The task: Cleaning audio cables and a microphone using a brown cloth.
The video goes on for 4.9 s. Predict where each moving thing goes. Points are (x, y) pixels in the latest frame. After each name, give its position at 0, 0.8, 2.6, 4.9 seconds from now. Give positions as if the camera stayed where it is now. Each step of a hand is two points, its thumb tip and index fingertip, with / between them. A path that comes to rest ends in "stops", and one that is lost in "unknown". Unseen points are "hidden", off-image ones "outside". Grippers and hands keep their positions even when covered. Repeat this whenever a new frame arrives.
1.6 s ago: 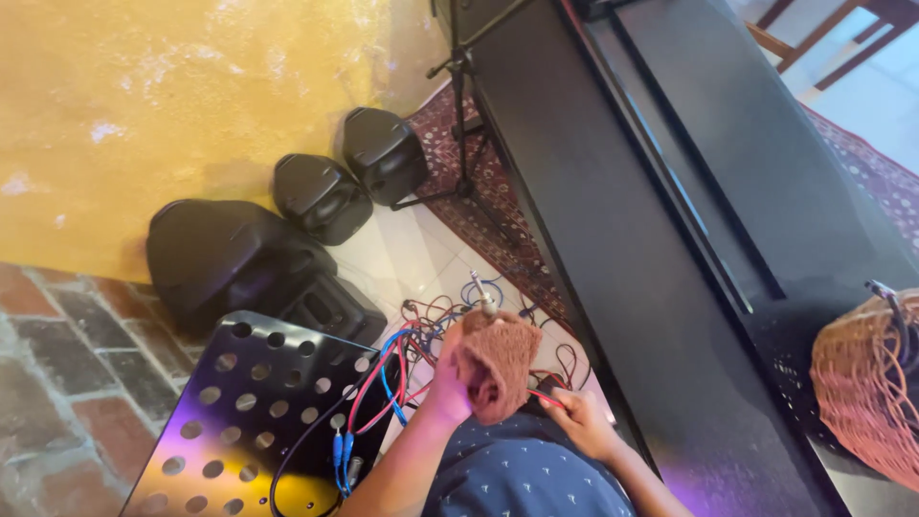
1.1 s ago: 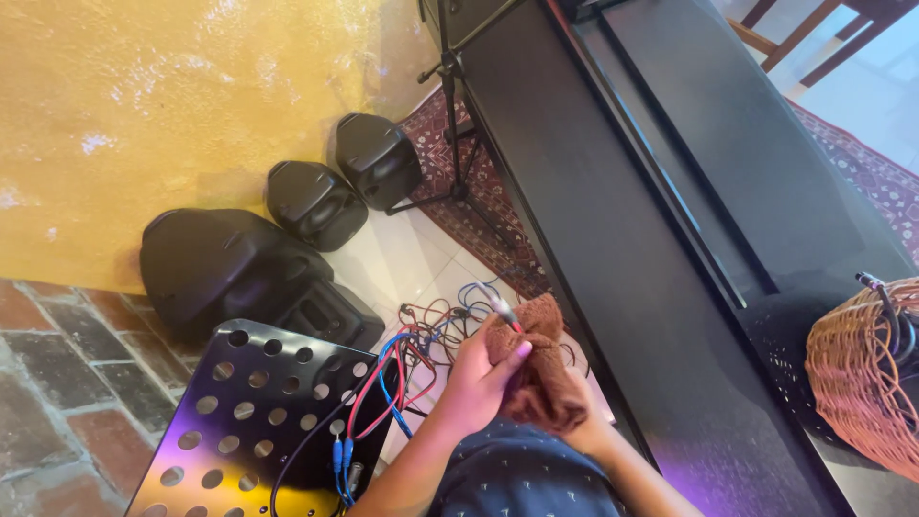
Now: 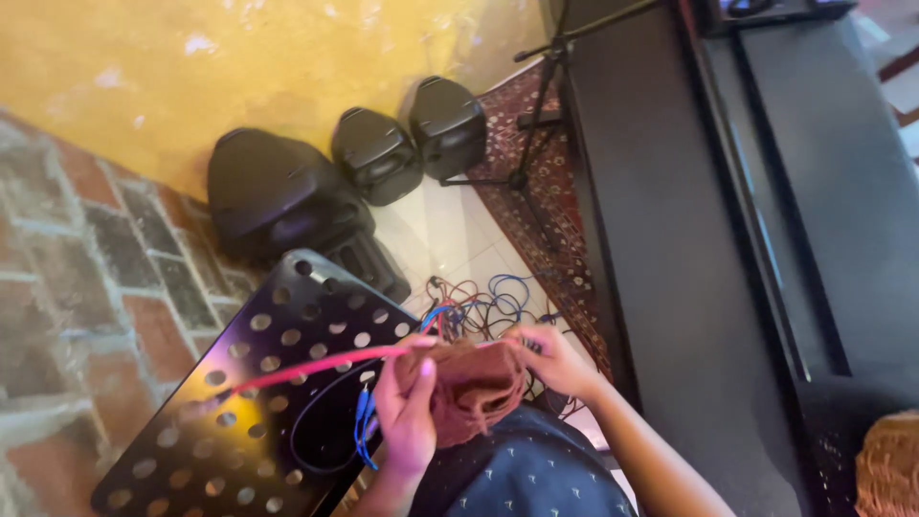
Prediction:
brown cloth: (471, 389) (341, 439) hidden (517, 401)
red audio cable: (376, 353) (364, 349) hidden (453, 358)
left hand: (429, 363)/(430, 343) (304, 424)/(328, 415) unknown
right hand: (507, 352)/(499, 347) (398, 312)/(391, 306) outside unknown

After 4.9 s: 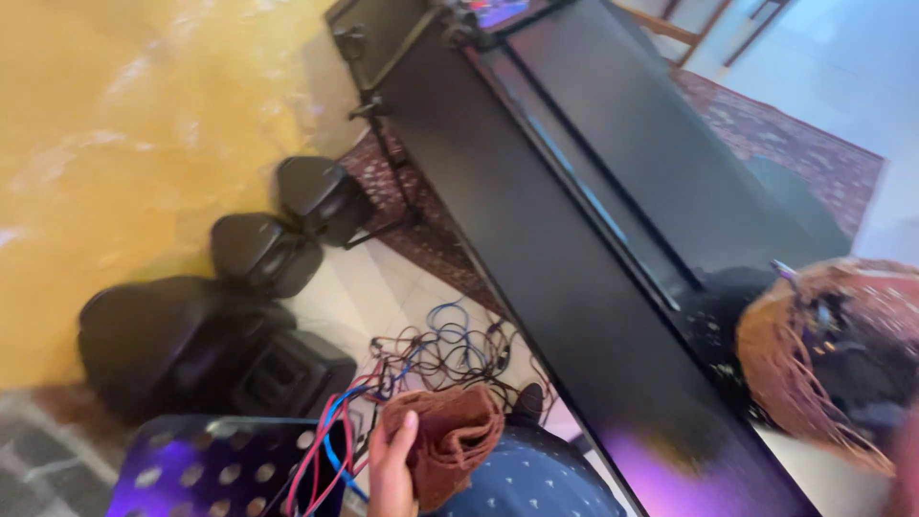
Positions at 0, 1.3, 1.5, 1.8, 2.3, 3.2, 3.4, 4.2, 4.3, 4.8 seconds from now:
brown cloth: (448, 438) (458, 408) (425, 439) (467, 422) (494, 366) (471, 363) (469, 355) (475, 392) (469, 385) (413, 350)
black wireless microphone: hidden (461, 374) (477, 439) (462, 395) (495, 391) (470, 375) (474, 376) (497, 420) (495, 421) (513, 357)
left hand: (409, 417)/(415, 397) (416, 390)/(433, 318) (417, 455)/(455, 371) (455, 410)/(462, 355) (482, 337)/(469, 319) (460, 343)/(450, 317) (454, 331)/(445, 320) (448, 358)/(447, 348) (441, 354)/(436, 347) (352, 350)/(396, 311)

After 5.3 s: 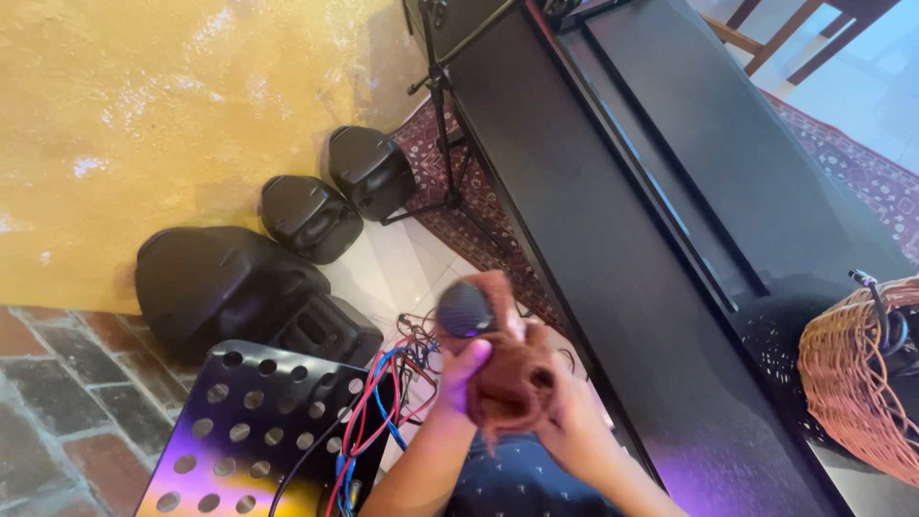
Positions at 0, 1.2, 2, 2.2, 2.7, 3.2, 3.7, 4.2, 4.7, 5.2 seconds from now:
brown cloth: (510, 375) (515, 366) (518, 371) (532, 379) (525, 437) (380, 512) outside outside outside outside
black wireless microphone: (484, 339) (474, 327) (492, 301) (554, 330) (524, 334) (383, 358) outside outside outside outside
left hand: (478, 344)/(494, 302) (488, 337)/(493, 305) (519, 341)/(507, 313) (540, 355)/(527, 330) (534, 402)/(533, 383) (376, 494)/(354, 465) outside outside outside outside
right hand: (526, 403)/(538, 366) (524, 422)/(537, 400) (583, 376)/(576, 343) (524, 355)/(534, 304) (513, 324)/(519, 307) (426, 285)/(411, 295) outside outside outside outside

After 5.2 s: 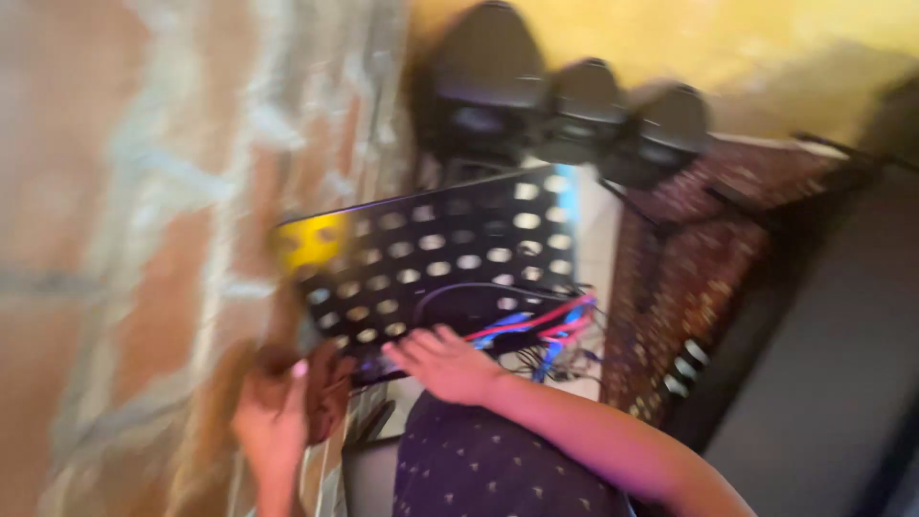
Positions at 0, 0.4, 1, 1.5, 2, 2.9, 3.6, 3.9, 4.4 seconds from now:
brown cloth: (306, 391) (305, 376) (314, 377) (500, 370) outside outside outside outside outside
black wireless microphone: (391, 365) (404, 361) (411, 362) (410, 386) hidden hidden hidden hidden hidden
left hand: (302, 367)/(286, 368) (293, 358)/(289, 356) (305, 359)/(295, 348) (487, 356)/(484, 328) outside/(758, 500) outside outside outside outside/(760, 493)
right hand: (422, 370)/(391, 341) (426, 372)/(404, 344) (436, 373)/(415, 347) (548, 391)/(555, 343) outside outside outside outside outside

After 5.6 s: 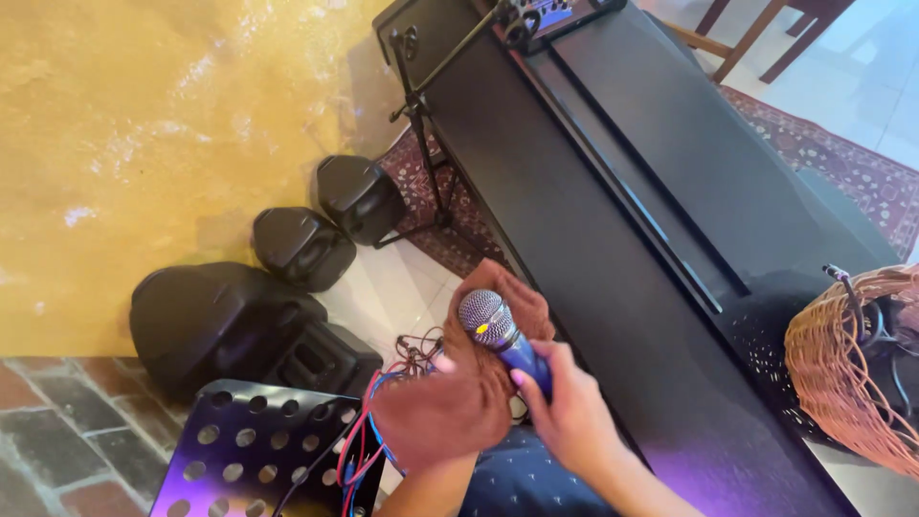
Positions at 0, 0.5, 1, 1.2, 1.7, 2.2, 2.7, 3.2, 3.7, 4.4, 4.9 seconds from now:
brown cloth: (457, 385) (472, 433) (507, 386) (512, 387) (490, 417) (503, 393) (506, 398) (478, 387) (505, 398) (516, 401) (501, 423)
blue microphone with silver grille: (508, 342) (528, 414) (506, 343) (505, 342) (518, 392) (496, 352) (480, 341) (449, 335) (453, 339) (456, 327) (479, 330)
left hand: (462, 337)/(499, 287) (479, 386)/(486, 343) (506, 322)/(492, 308) (503, 324)/(487, 307) (489, 370)/(491, 323) (495, 327)/(479, 308) (488, 335)/(480, 293) (454, 327)/(458, 308) (476, 341)/(473, 309) (493, 336)/(491, 323) (512, 361)/(509, 336)
right hand: (519, 373)/(538, 346) (547, 396)/(539, 439) (517, 396)/(505, 374) (515, 410)/(506, 380) (545, 385)/(525, 420) (500, 416)/(492, 370) (513, 411)/(532, 366) (522, 400)/(521, 384) (533, 409)/(533, 382) (535, 413)/(533, 404) (568, 374)/(557, 342)

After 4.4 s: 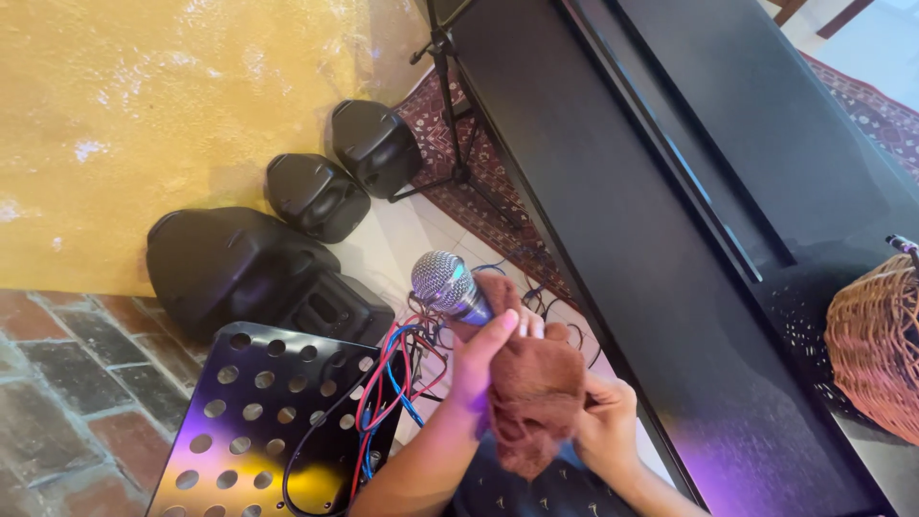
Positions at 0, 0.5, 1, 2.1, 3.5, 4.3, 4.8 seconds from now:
brown cloth: (533, 388) (515, 408) (549, 425) (539, 417) (539, 430) (537, 462) (423, 493)
blue microphone with silver grille: (471, 306) (496, 310) (581, 308) (566, 322) (582, 336) (547, 359) (392, 391)
left hand: (512, 319)/(510, 304) (530, 345)/(527, 318) (577, 359)/(562, 333) (559, 363)/(540, 327) (573, 385)/(564, 357) (534, 395)/(522, 376) (422, 463)/(377, 423)
right hand: (548, 397)/(546, 388) (592, 364)/(581, 329) (555, 292)/(567, 271) (580, 316)/(583, 288) (572, 319)/(590, 291) (526, 352)/(542, 315) (394, 422)/(376, 392)

